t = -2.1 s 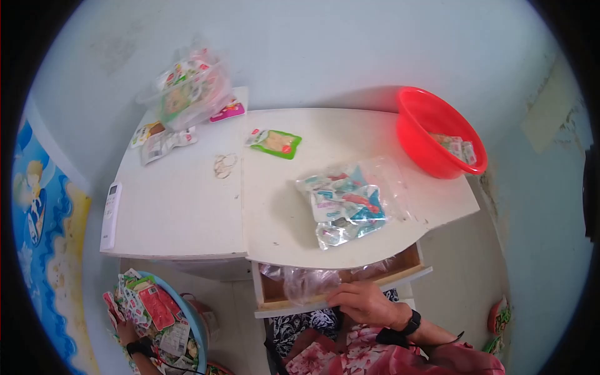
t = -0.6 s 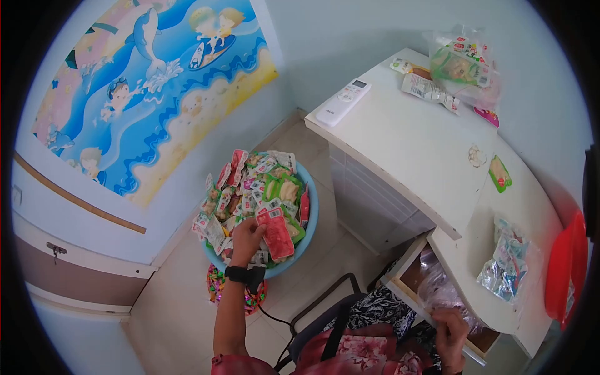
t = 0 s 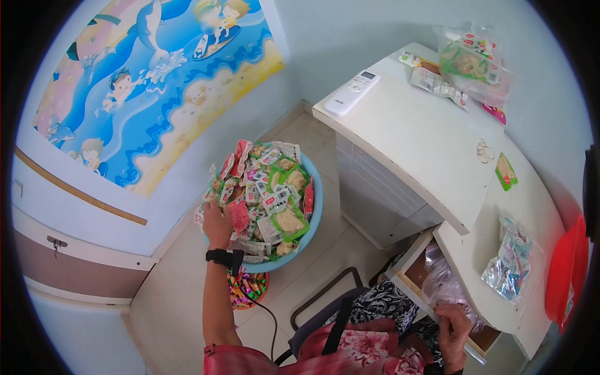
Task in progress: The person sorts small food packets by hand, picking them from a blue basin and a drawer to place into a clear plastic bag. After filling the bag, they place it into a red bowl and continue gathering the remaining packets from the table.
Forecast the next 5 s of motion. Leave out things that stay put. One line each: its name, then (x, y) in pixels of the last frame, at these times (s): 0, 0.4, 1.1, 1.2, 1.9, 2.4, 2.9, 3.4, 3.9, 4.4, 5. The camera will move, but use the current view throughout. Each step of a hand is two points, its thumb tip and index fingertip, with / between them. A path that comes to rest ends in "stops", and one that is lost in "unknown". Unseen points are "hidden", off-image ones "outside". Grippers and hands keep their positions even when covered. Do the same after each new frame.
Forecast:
clear bag filled with teal packets: (511, 259) (511, 259) (507, 259) (505, 258) (531, 316) (538, 318) stops
clear zip bag: (442, 284) (442, 284) (442, 284) (442, 284) (442, 284) (442, 284) (445, 288) (465, 297) (517, 256) (494, 291) (494, 294)
left hand: (225, 205)/(220, 201) (275, 189)/(269, 180) (347, 221)/(350, 208) (372, 239)/(379, 226) (433, 287)/(449, 278) (446, 295)/(461, 292) (454, 305)/(458, 298) (494, 266)/(492, 267) (493, 313)/(495, 308) (496, 277)/(495, 263) (509, 282)/(509, 280)
right hand: (444, 316)/(440, 313) (448, 321)/(445, 315) (514, 293)/(537, 265) (512, 291)/(530, 269) (534, 344)/(536, 343) (533, 345)/(538, 346) (474, 348)/(480, 345) (489, 337)/(495, 330) (517, 321)/(518, 305) (497, 328)/(492, 323) (521, 351)/(522, 339)

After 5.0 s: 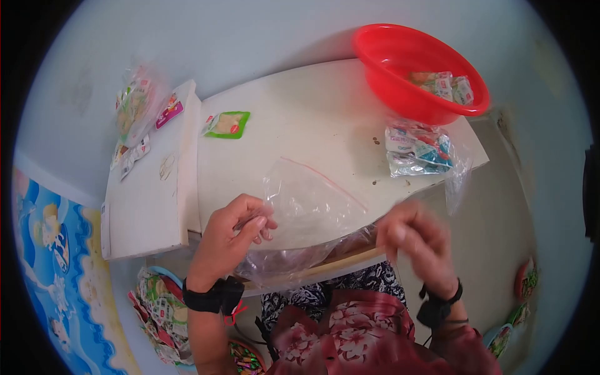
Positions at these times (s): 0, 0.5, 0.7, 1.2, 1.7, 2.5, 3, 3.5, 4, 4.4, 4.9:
clear zip bag: (305, 220) (302, 235) (287, 230) (297, 224) (294, 199) (273, 189) stops
pink and white snack packet: hidden hidden hidden hidden hidden hidden (169, 334) (165, 340) (213, 315) (271, 215) (288, 156)
left hand: (262, 220)/(265, 215) (263, 214)/(253, 197) (307, 241)/(301, 234) (263, 231)/(261, 226) (227, 281)/(221, 266) (185, 325)/(171, 325) (159, 339)/(160, 337) (159, 351)/(157, 347) (182, 329)/(183, 321) (177, 328)/(173, 323) (196, 359)/(182, 351)
right hand: (380, 245)/(369, 229) (346, 231)/(349, 237) (322, 247)/(334, 249) (339, 197)/(345, 210) (352, 160)/(356, 170) (366, 165)/(368, 146) (369, 169)/(367, 151) (372, 174)/(369, 158) (255, 313)/(244, 277) (284, 243)/(290, 216) (297, 167)/(301, 145)

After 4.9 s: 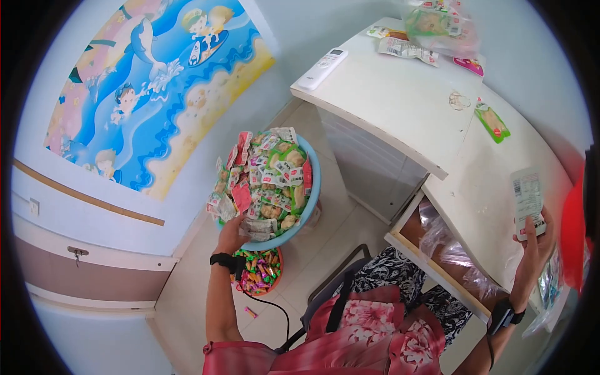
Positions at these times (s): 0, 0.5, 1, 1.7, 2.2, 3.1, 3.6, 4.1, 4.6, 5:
pink and white snack packet: (528, 203) (522, 201) (519, 199) (515, 207) stops
pink and white snack packet: (261, 228) (246, 219) (433, 252) (485, 192) stops
silver-backed snack packet: hidden hidden (426, 192) (477, 164) stops
pair of pink and white snack packets: hidden hidden hidden hidden (243, 223) (243, 223) (243, 223) (243, 218) (243, 215) (222, 216)
left hand: (248, 238)/(245, 221) (227, 223)/(220, 223) (404, 231)/(406, 214) (456, 220)/(460, 203) (227, 215)/(225, 218) (231, 216)/(224, 209) (224, 220)/(219, 215) (252, 227)/(236, 212) (243, 222)/(235, 213) (215, 218)/(213, 218)
right hand: (531, 218)/(538, 207) (525, 215)/(537, 200) (527, 222)/(536, 209) (521, 264)/(531, 247) (511, 270)/(512, 259) (496, 268)/(495, 257) (498, 271)/(498, 259) (492, 271)/(491, 260) (487, 272)/(486, 262) (488, 275)/(489, 265)

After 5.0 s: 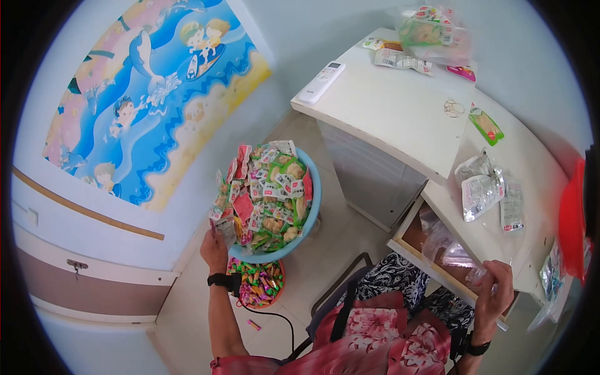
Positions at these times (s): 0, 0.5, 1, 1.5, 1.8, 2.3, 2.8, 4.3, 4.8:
clear zip bag: (495, 211) (495, 211) (495, 211) (495, 211) (495, 211) (495, 211) (497, 223) (517, 234) (513, 232)
pink and white snack packet: (512, 206) (512, 206) (512, 206) (512, 206) (512, 206) (512, 206) (512, 206) (512, 206) (490, 198)
pink and white snack packet: (482, 195) (482, 195) (482, 195) (495, 205) (488, 177) (482, 152) stops
pair of pink and white snack packets: (225, 230) (365, 240) (530, 279) (530, 295) (534, 287) (531, 286) (535, 288) (521, 222) (523, 225)
left hand: (218, 232)/(216, 232) (364, 244)/(370, 226) (531, 260)/(541, 252) (511, 193)/(530, 165) (484, 196)/(505, 186) (537, 245)/(534, 228) (526, 243)/(524, 239) (522, 282)/(541, 267) (491, 228)/(503, 203)
right hand: (490, 273)/(489, 263) (477, 291)/(501, 253) (522, 298)/(525, 292) (525, 309)/(534, 303) (529, 308)/(541, 293) (530, 308)/(527, 308) (526, 312)/(533, 302) (530, 248)/(532, 244) (533, 265)/(535, 256)

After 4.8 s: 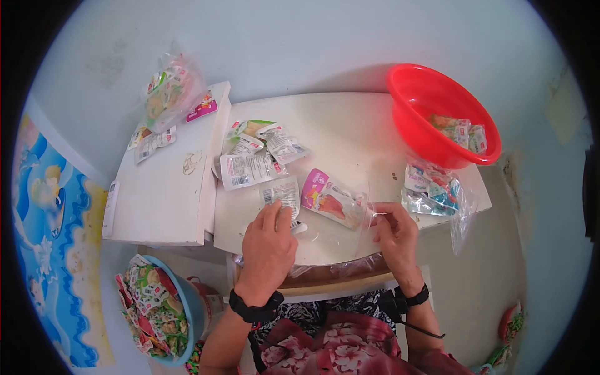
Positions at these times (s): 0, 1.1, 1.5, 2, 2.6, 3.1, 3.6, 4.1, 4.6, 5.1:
clear zip bag: (337, 206) (316, 211) (322, 215) (339, 216) (317, 241) (313, 244) (318, 227) (318, 222) (300, 214) (274, 210)
pink and white snack packet: (282, 202) (352, 295) (393, 260) (358, 253) (304, 245) (307, 257) (322, 245) (322, 241) (321, 237) (291, 249)
pair of pink and white snack packets: (331, 200) (311, 208) (311, 208) (320, 213) (302, 218) (309, 220) (303, 209) (305, 203) (298, 184) (285, 215)
left hand: (291, 233)/(285, 204) (331, 294)/(343, 278) (332, 257)/(324, 239) (354, 250)/(356, 248) (368, 273)/(368, 272) (312, 225)/(305, 207) (294, 202)/(293, 205) (289, 198)/(290, 202) (266, 196)/(272, 196) (239, 188)/(251, 190)
right hand: (383, 217)/(377, 209) (377, 309)/(365, 274) (410, 268)/(402, 256) (376, 249)/(365, 249) (344, 260)/(330, 250) (339, 250)/(339, 240) (357, 229)/(359, 226) (347, 215)/(353, 203) (310, 198)/(338, 204) (277, 185)/(292, 190)

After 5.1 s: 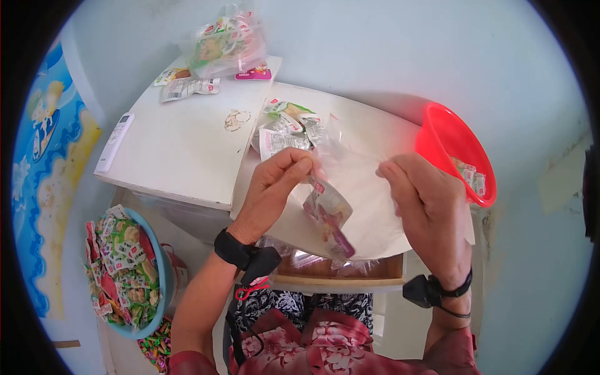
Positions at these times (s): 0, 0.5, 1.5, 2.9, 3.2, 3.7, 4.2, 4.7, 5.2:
clear zip bag: (342, 192) (353, 204) (354, 215) (354, 215) (354, 215) (357, 210) (357, 223) (351, 216) (361, 220)
pink and white snack packet: (336, 234) (352, 223) (352, 223) (352, 223) (352, 223) (358, 230) (345, 221) (339, 217) (341, 223)
pink and white snack packet: (283, 143) (283, 143) (283, 143) (293, 165) (363, 208) (436, 240) (420, 249) (410, 258) (369, 218)
pair of pink and white snack packets: (327, 202) (340, 193) (340, 193) (340, 193) (340, 193) (336, 192) (342, 195) (342, 193) (340, 186)
left hand: (307, 162)/(315, 168) (349, 190)/(343, 166) (321, 251)/(327, 201) (302, 171)/(300, 147) (375, 215)/(368, 190) (348, 252)/(370, 223) (365, 251)/(376, 228) (387, 245)/(388, 243) (401, 258)/(410, 251)
right hand: (388, 170)/(392, 177) (405, 197)/(398, 203) (383, 228)/(389, 209) (404, 256)/(411, 243) (379, 253)/(386, 225) (451, 250)/(444, 244) (440, 257)/(431, 252) (430, 268)/(423, 258) (399, 237)/(388, 235)

